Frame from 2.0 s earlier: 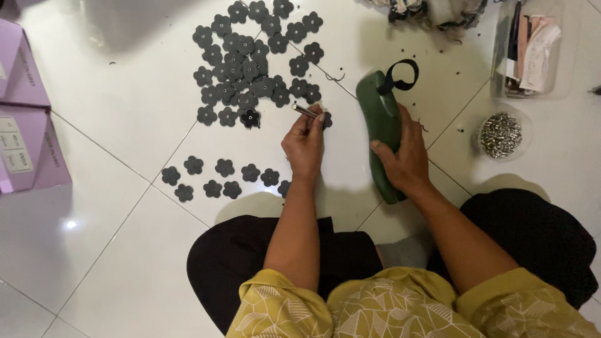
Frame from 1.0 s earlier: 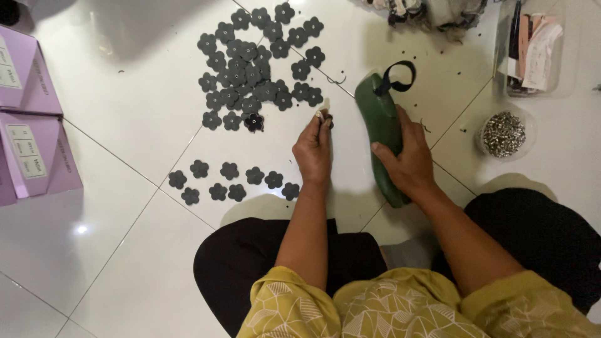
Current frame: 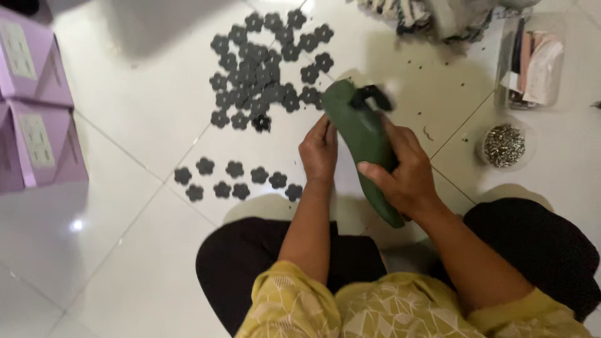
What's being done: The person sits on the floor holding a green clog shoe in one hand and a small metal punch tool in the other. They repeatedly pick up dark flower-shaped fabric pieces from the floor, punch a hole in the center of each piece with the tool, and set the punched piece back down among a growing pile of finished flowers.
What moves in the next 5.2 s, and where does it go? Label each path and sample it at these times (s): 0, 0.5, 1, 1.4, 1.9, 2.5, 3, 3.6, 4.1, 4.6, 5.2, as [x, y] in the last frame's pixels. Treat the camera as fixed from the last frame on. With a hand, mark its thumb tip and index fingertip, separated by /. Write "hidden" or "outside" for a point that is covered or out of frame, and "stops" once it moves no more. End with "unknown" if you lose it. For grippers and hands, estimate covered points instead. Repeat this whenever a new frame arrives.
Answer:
green shoe last with black strap: [362, 146] [378, 166] [366, 154] [390, 133] [390, 133] [390, 133] [390, 133] [396, 125] [394, 126] [394, 126] [350, 110]
metal punch tool: [255, 114] [215, 109] [184, 112] [132, 141] [162, 121] [204, 110] [262, 102] [247, 94] [252, 94] [254, 93] [275, 88]
dark flower piece: [259, 175] [259, 175] [259, 175] [259, 175] [259, 175] [268, 171] [265, 98] stops
left hand: [333, 125]/[329, 113] [239, 132]/[238, 123] [208, 118]/[205, 110] [157, 135]/[147, 128] [185, 121]/[175, 113] [221, 115]/[215, 107] [278, 112]/[275, 103] [265, 91]/[261, 85] [271, 97]/[266, 90] [273, 96]/[267, 90] [280, 93]/[274, 86]
right hand: [366, 166]/[386, 122] [377, 186]/[385, 144] [373, 165]/[392, 136] [312, 199]/[296, 171] [265, 164]/[244, 143] [291, 200]/[272, 184] [329, 120]/[323, 98] [390, 141]/[431, 109] [387, 142]/[430, 112] [387, 145]/[431, 113] [351, 148]/[384, 104]

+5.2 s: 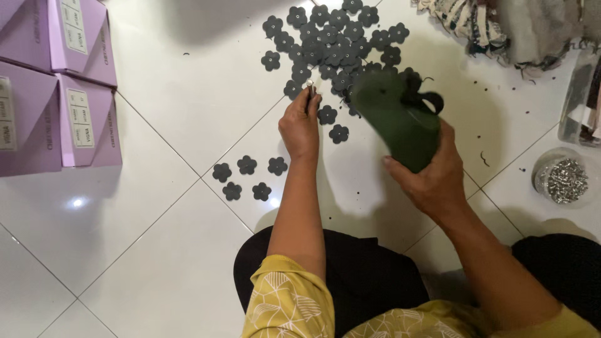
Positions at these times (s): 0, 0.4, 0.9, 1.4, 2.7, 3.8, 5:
green shoe last with black strap: [402, 124] [338, 97] [408, 121] [400, 137] [399, 136] [370, 121] [393, 141]
metal punch tool: [311, 90] [306, 92] [300, 95] [301, 103] [298, 103] [324, 104] [323, 119]
left hand: [316, 96]/[310, 88] [316, 103]/[315, 96] [315, 96]/[311, 89] [320, 110]/[318, 102] [316, 110]/[313, 100] [326, 109]/[320, 102] [336, 133]/[336, 123]
right hand: [390, 163]/[431, 121] [341, 136]/[360, 77] [390, 136]/[422, 103] [385, 160]/[419, 122] [385, 160]/[417, 123] [353, 151]/[393, 93] [375, 161]/[412, 120]

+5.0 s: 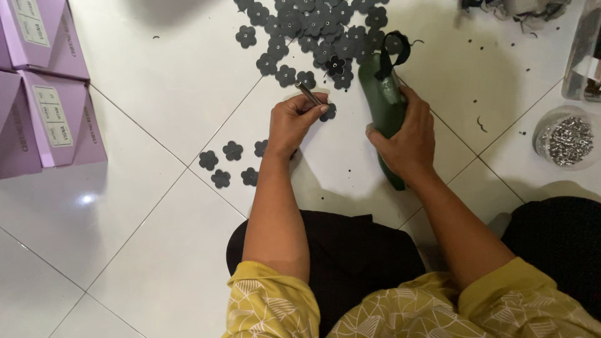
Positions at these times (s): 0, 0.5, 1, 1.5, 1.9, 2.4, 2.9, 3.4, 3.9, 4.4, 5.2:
green shoe last with black strap: [384, 113] [383, 112] [382, 113] [383, 111] [355, 124] [407, 121] [341, 182] [344, 120] [354, 117] [348, 119] [365, 85]
metal punch tool: [311, 96] [313, 97] [321, 103] [329, 101] [309, 91] [283, 77] [222, 102] [254, 81] [268, 82] [265, 82] [290, 83]
dark flower piece: hidden hidden hidden hidden hidden [290, 146] [290, 146] [289, 118] [287, 87] stops
left hand: [325, 110]/[325, 98] [326, 110]/[325, 99] [328, 114]/[327, 103] [331, 108]/[326, 97] [326, 110]/[323, 105] [300, 93]/[297, 82] [245, 108]/[241, 103] [277, 84]/[273, 77] [290, 82]/[284, 74] [285, 82]/[281, 75] [295, 85]/[286, 77]
right hand: [368, 136]/[405, 88] [368, 135]/[402, 88] [367, 134]/[402, 88] [359, 161]/[379, 112] [353, 158]/[367, 104] [393, 142]/[425, 102] [350, 206]/[346, 169] [339, 140]/[350, 101] [348, 130]/[355, 99] [342, 137]/[350, 105] [347, 144]/[363, 90]

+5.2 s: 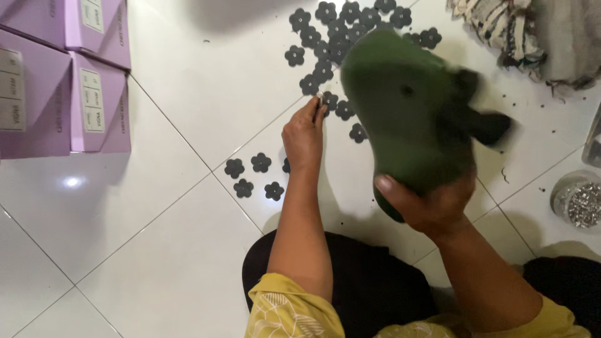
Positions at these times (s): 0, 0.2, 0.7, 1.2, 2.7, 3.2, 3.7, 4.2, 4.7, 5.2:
green shoe last with black strap: [408, 122] [349, 127] [390, 111] [325, 190] [362, 139] [362, 140] [350, 127] [377, 118] [322, 159] [386, 113]
metal punch tool: [318, 103] [317, 101] [315, 95] [242, 82] [289, 103] [308, 111] [308, 120] [308, 105] [259, 133] [298, 87]
dark flower piece: [261, 161] [261, 161] [261, 161] [261, 161] [261, 161] [261, 161] [261, 161] [261, 161] [268, 162] [315, 113]
dark flower piece: [287, 165] [287, 165] hidden hidden [314, 121] [315, 118] [315, 118] [315, 118] [315, 118] hidden
left hand: [323, 106]/[315, 97] [321, 110]/[320, 110] [323, 102]/[321, 93] [264, 90]/[259, 83] [308, 117]/[307, 111] [315, 122]/[314, 112] [314, 120]/[315, 105] [315, 111]/[314, 101] [264, 153]/[263, 156] [312, 104]/[306, 104]
right hand: [381, 175]/[406, 126] [349, 157]/[366, 101] [375, 142]/[400, 99] [338, 220]/[331, 175] [354, 159]/[375, 119] [352, 157]/[373, 120] [347, 170]/[357, 111] [363, 146]/[384, 104] [326, 182]/[339, 148] [375, 130]/[403, 95]

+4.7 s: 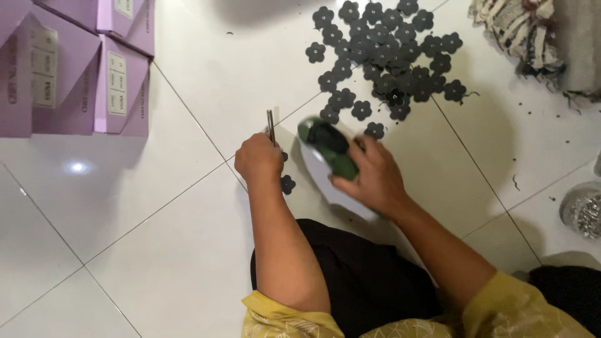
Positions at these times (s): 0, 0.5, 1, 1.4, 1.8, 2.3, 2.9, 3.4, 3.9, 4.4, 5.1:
green shoe last with black strap: [333, 158] [400, 117] [398, 116] [396, 116] [396, 115] [355, 119] [408, 131] [402, 158] [405, 156] [410, 155] [415, 154]
metal punch tool: [271, 129] [313, 85] [303, 91] [307, 95] [325, 104] [312, 95] [296, 84] [251, 142] [272, 97] [255, 127] [263, 130]
dark flower piece: [249, 159] [249, 159] [249, 159] [249, 159] [249, 159] [249, 159] [249, 159] [269, 133] [290, 105] [278, 135] [279, 132]
dark flower piece: [281, 157] [331, 111] stops
left hand: [276, 149]/[274, 151] [327, 103]/[320, 102] [324, 102]/[321, 96] [326, 106]/[324, 99] [331, 113]/[329, 103] [333, 109]/[331, 97] [309, 92]/[307, 85] [260, 140]/[260, 134] [293, 105]/[293, 98] [269, 131]/[269, 126] [276, 132]/[274, 125]
right hand: [336, 181]/[350, 148] [387, 132]/[418, 99] [383, 130]/[414, 103] [383, 131]/[415, 100] [382, 131]/[415, 99] [354, 147]/[376, 93] [397, 147]/[422, 110] [392, 172]/[418, 132] [395, 172]/[423, 132] [400, 172]/[426, 130] [405, 171]/[434, 130]

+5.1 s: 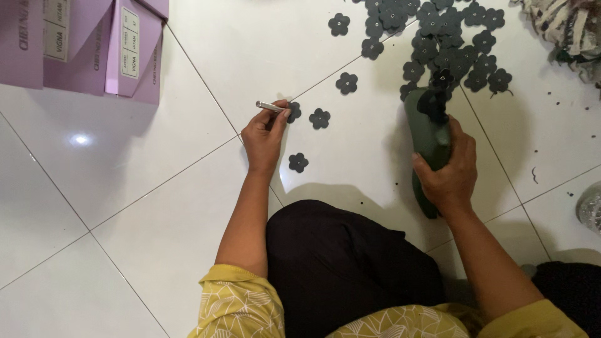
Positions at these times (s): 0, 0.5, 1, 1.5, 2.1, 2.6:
green shoe last with black strap: [428, 143] [430, 143] [373, 105] [332, 124] [410, 144] [400, 142]
metal punch tool: [272, 108] [282, 106] [300, 104] [295, 102] [290, 100] [312, 109]
left hand: [287, 111]/[285, 103] [292, 111]/[288, 104] [306, 111]/[299, 101] [307, 107]/[302, 101] [305, 104]/[304, 99] [323, 121]/[324, 112]
right hand: [416, 160]/[451, 118] [416, 159]/[451, 120] [365, 165]/[386, 103] [334, 147]/[349, 91] [400, 159]/[428, 132] [390, 163]/[420, 137]

